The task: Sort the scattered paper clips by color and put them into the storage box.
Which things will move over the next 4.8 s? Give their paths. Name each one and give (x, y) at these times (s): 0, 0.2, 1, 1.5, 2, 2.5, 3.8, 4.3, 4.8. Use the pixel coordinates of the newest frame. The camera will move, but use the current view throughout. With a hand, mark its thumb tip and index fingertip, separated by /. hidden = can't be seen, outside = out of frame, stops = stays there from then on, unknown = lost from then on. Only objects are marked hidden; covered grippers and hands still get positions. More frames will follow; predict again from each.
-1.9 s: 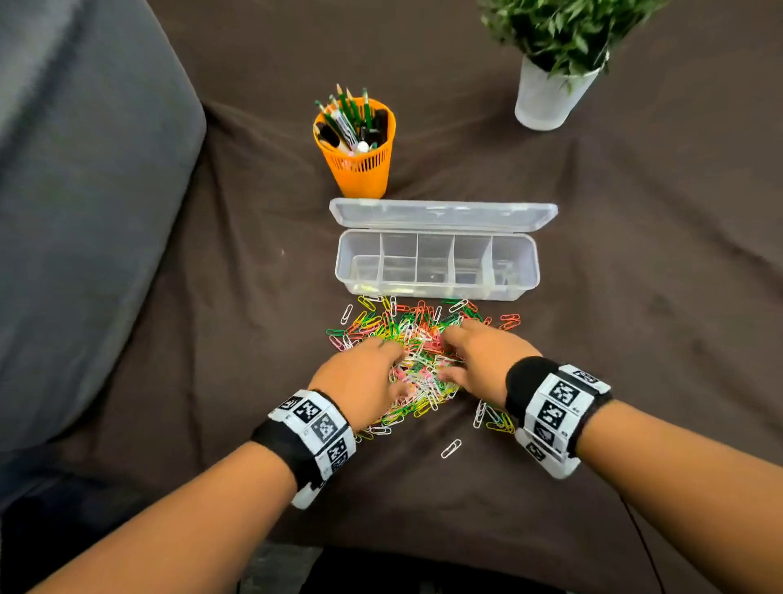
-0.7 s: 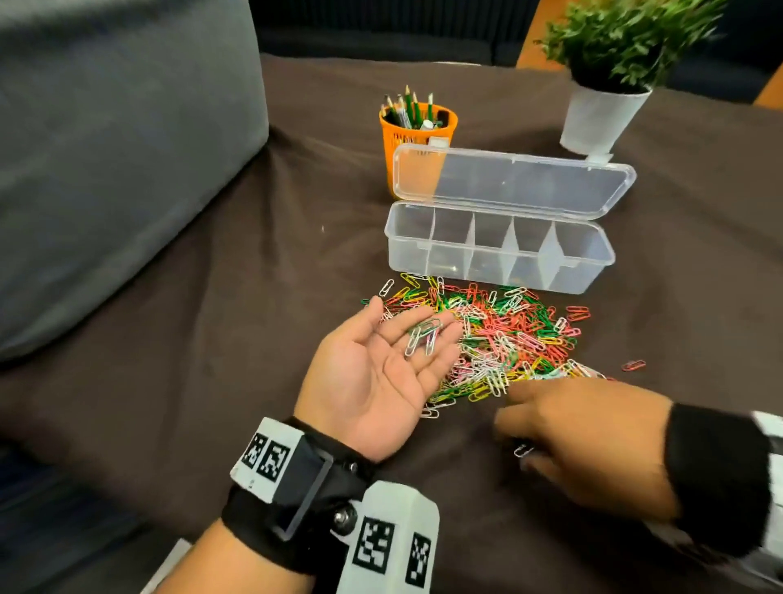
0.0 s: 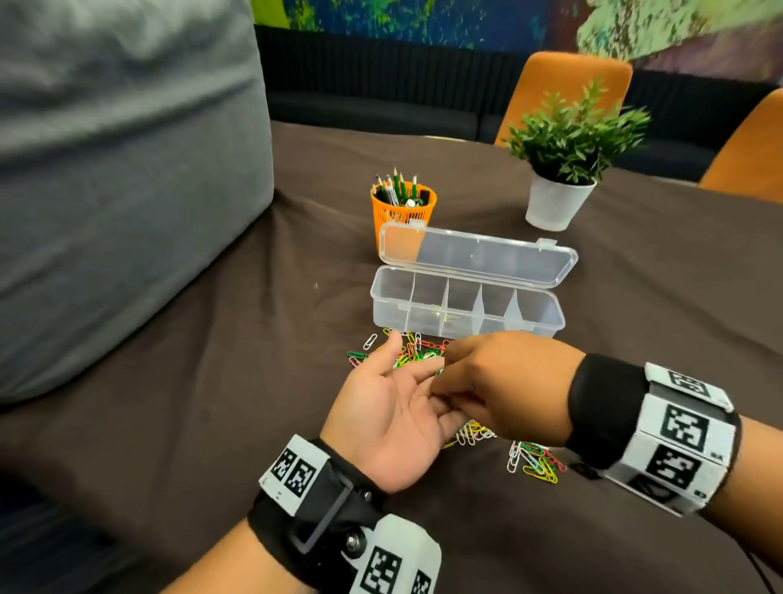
small bunch of paper clips: hidden hidden (429, 338) (432, 328) (429, 342) (441, 355) (422, 367) (416, 368) (424, 353)
left hand: (406, 331)/(475, 361) (418, 304)/(488, 332) (391, 309)/(434, 320) (401, 313)/(450, 321) (401, 319)/(435, 317) (443, 335)/(451, 333) (441, 338)/(450, 336) (434, 340)/(446, 332) (374, 307)/(440, 324)
right hand: (447, 399)/(438, 403) (455, 368)/(448, 373) (503, 299)/(493, 296) (440, 331)/(436, 318) (440, 338)/(441, 325) (453, 335)/(449, 328) (452, 339)/(457, 336) (436, 331)/(442, 328) (520, 300)/(513, 288)

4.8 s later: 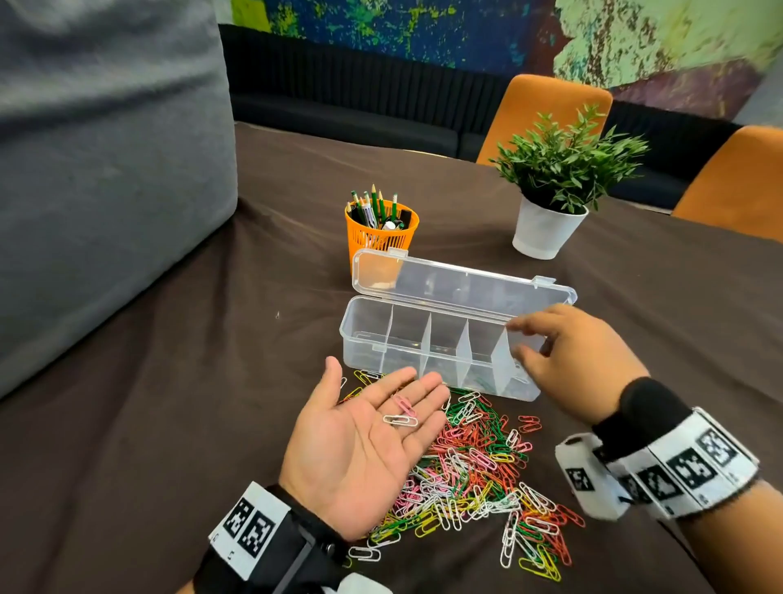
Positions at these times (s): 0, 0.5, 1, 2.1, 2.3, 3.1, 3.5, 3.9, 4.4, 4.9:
small bunch of paper clips: (401, 415) (405, 412) (418, 421) hidden hidden hidden hidden hidden hidden hidden
handful of mixed-color paper clips: hidden hidden hidden (411, 417) (394, 394) (380, 413) (394, 416) (392, 416) (398, 429) (385, 415)
left hand: (342, 357)/(421, 377) (332, 352)/(422, 374) (397, 369)/(441, 382) (416, 426)/(420, 415) (397, 396)/(407, 385) (379, 365)/(423, 366) (387, 371)/(430, 372) (389, 376)/(431, 374) (403, 373)/(437, 379) (375, 357)/(426, 368)
right hand: (513, 348)/(505, 333) (421, 409)/(411, 406) (429, 434)/(427, 433) (460, 429)/(471, 419) (474, 406)/(487, 399) (432, 372)/(422, 360) (422, 401)/(418, 389) (424, 395)/(419, 393) (398, 381)/(400, 378) (521, 313)/(506, 313)

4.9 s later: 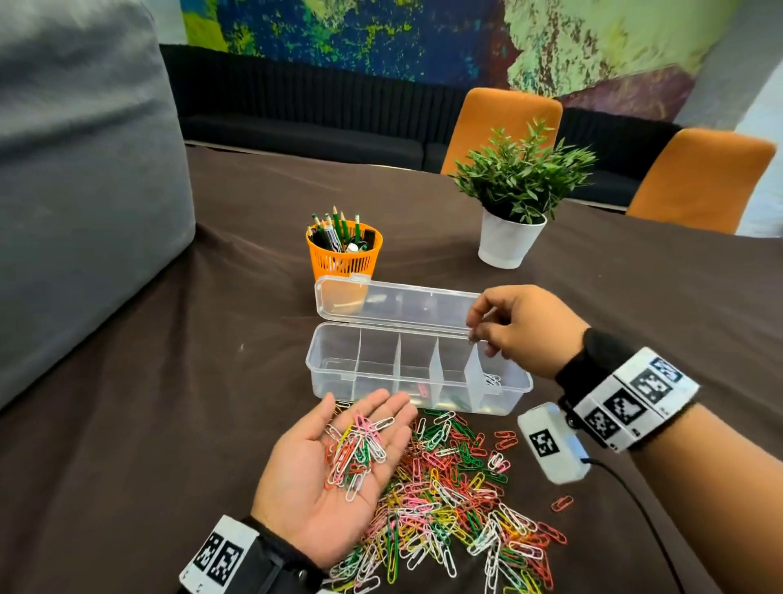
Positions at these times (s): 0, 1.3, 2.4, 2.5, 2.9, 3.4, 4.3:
pink paper clip: hidden hidden (384, 421) (393, 411) (425, 373) (423, 340) hidden
left hand: (342, 390)/(396, 396) (324, 385)/(392, 391) (341, 388)/(412, 400) (343, 389)/(407, 398) (342, 391)/(410, 404) (335, 388)/(394, 395) (330, 386)/(391, 394)
right hand: (488, 330)/(473, 331) (398, 403)/(399, 396) (396, 407)/(375, 390) (380, 426)/(351, 412) (421, 385)/(420, 370) (427, 347)/(431, 339) (416, 358)/(422, 361)

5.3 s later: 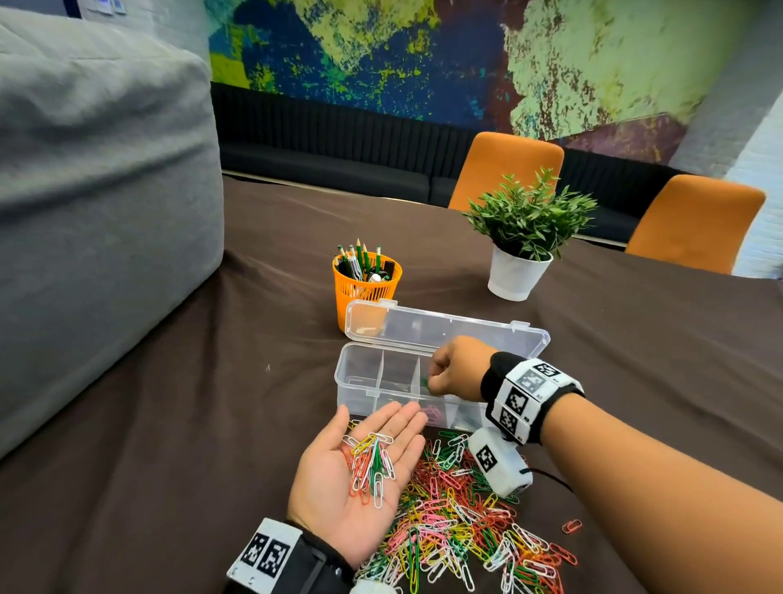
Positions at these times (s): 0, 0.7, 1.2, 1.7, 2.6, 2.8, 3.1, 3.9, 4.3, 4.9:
handful of mixed-color paper clips: (369, 463) (378, 467) (381, 466) (367, 459) (369, 457) (374, 461) (386, 466) (384, 468) (378, 468) (375, 464)
left hand: (356, 406)/(408, 414) (360, 407)/(423, 416) (361, 408)/(416, 428) (349, 403)/(396, 394) (351, 403)/(391, 388) (347, 400)/(401, 397) (349, 393)/(423, 411) (353, 400)/(427, 421) (353, 399)/(423, 417) (344, 402)/(411, 413)
right hand: (431, 387)/(435, 386) (395, 430)/(390, 432) (410, 439)/(407, 444) (404, 461)/(397, 449) (453, 421)/(461, 415) (516, 381)/(512, 383) (424, 424)/(412, 417) (423, 418)/(424, 422) (389, 457)/(404, 450) (496, 367)/(496, 383)

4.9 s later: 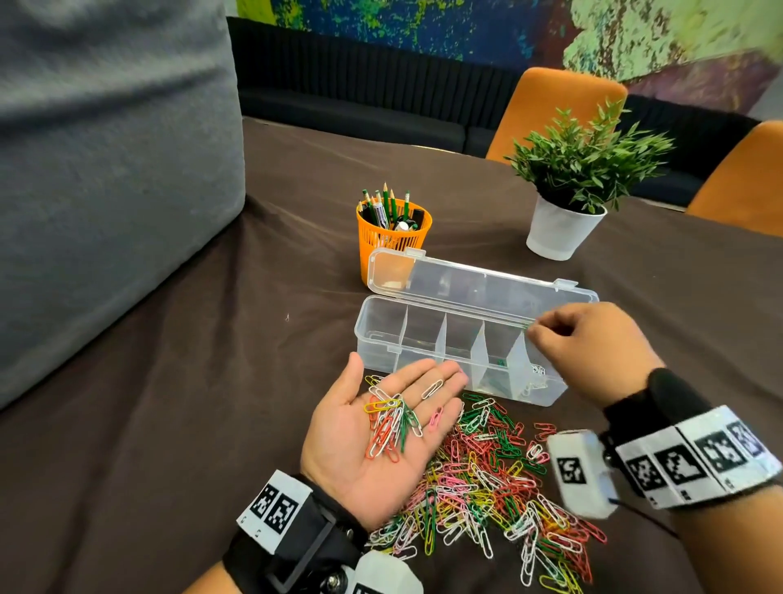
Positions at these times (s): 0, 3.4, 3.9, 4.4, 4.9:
right hand: (533, 328)/(532, 346) (546, 351)/(551, 354) (547, 353)/(554, 355) (551, 357)/(551, 356) (548, 363)/(553, 366)

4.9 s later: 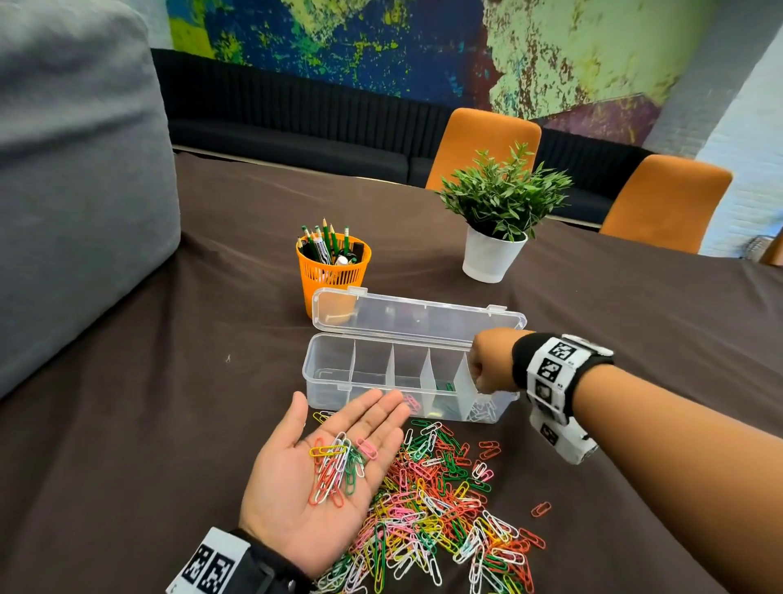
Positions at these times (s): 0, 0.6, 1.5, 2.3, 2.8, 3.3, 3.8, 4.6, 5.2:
green paper clips: hidden hidden (397, 354) (343, 441) (379, 408) (415, 376) (440, 387) (440, 387) hidden
right hand: (486, 382)/(490, 384) (468, 367)/(471, 371) (397, 369)/(410, 367) (395, 369)/(395, 371) (363, 426)/(355, 412) (416, 367)/(410, 361) (330, 478)/(350, 450) (486, 366)/(486, 372) (356, 445)/(355, 441)

